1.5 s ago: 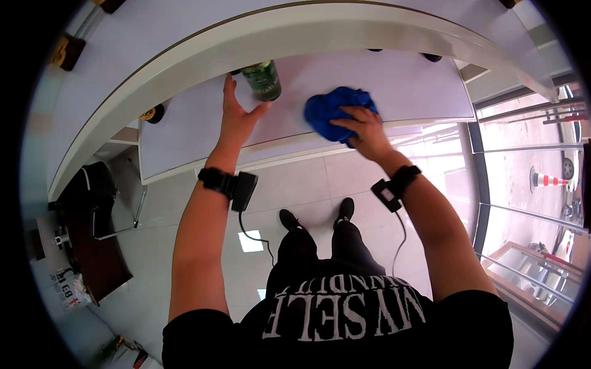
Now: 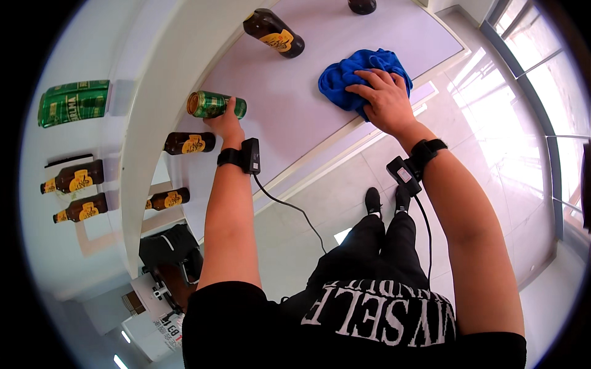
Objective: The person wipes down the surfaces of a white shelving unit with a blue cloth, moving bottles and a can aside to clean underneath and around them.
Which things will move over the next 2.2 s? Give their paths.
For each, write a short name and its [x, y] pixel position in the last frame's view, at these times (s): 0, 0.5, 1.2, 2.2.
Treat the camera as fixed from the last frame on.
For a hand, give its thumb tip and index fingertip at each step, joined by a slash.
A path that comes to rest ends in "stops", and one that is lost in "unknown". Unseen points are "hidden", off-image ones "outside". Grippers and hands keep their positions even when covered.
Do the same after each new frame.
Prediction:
brown bottle with yellow label: [275, 34] [275, 34] [275, 34] [282, 97]
left hand: [232, 97]/[209, 109] [240, 94]/[189, 105] [262, 52]/[211, 52] [276, 95]/[258, 73]
right hand: [372, 103]/[351, 89] [368, 106]/[351, 91] [364, 108]/[350, 93] [359, 94]/[347, 73]

